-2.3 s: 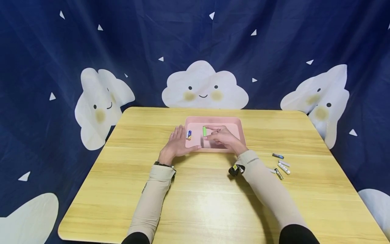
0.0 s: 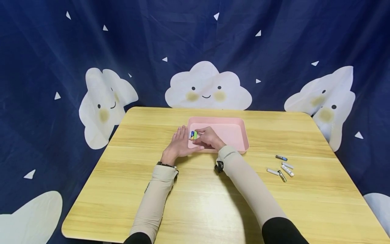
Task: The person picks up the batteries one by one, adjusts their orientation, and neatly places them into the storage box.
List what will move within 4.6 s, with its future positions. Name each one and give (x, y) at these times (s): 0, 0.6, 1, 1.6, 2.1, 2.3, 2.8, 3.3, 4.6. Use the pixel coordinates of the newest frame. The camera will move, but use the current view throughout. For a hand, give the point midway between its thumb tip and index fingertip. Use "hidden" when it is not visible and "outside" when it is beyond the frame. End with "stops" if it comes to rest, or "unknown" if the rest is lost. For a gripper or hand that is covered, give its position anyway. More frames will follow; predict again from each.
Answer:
right hand: (193, 137) (196, 134) (206, 130) (236, 133) (263, 139) (275, 145) (287, 167) (286, 173) (284, 171)

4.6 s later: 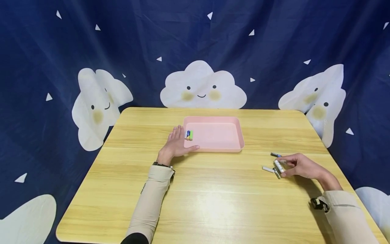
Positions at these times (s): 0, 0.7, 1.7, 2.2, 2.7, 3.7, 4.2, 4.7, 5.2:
white printed battery: (278, 166) (270, 151) (241, 134) (224, 129) (209, 129) (196, 135) stops
right hand: (278, 169) (271, 153) (241, 135) (224, 131) (209, 131) (195, 137) (194, 138) stops

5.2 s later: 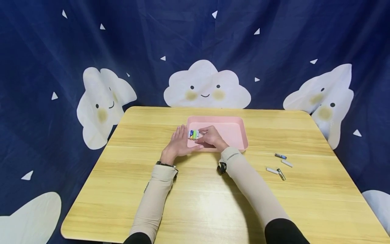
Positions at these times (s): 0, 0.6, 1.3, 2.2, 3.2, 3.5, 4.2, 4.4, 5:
black and gold battery: (281, 174) (281, 174) (281, 174) (281, 174) (281, 174) (281, 174) (282, 175) (282, 174) (277, 158)
right hand: (195, 137) (197, 135) (212, 134) (262, 142) (283, 171) (282, 176) (281, 177) (281, 176) (277, 159)

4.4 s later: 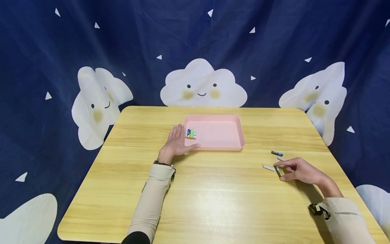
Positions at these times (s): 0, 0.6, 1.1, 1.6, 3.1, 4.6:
black and gold battery: (278, 171) (273, 155) (260, 142) (241, 132) (203, 131) (197, 134)
right hand: (278, 173) (273, 156) (259, 142) (241, 132) (201, 133) (195, 136)

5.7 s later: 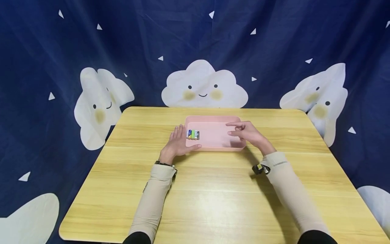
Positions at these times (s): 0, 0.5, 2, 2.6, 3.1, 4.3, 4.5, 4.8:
slim pale gray battery: (270, 168) (270, 168) (268, 168) (267, 168) (262, 159) (228, 130) (222, 129) (215, 129)
right hand: (227, 129) (258, 140) (268, 171) (266, 170) (262, 161) (227, 131) (222, 129) (215, 129)

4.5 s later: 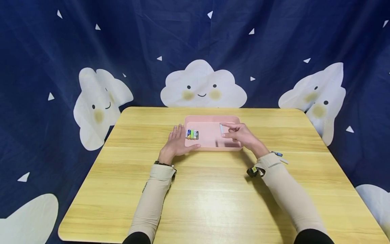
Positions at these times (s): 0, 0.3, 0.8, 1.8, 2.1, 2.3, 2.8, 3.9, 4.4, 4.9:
slim pale gray battery: (221, 129) (214, 129) (205, 130) (201, 135) stops
right hand: (221, 129) (213, 129) (204, 132) (200, 136) (199, 136) (198, 136) (197, 136) (234, 132) (264, 140) (277, 152)

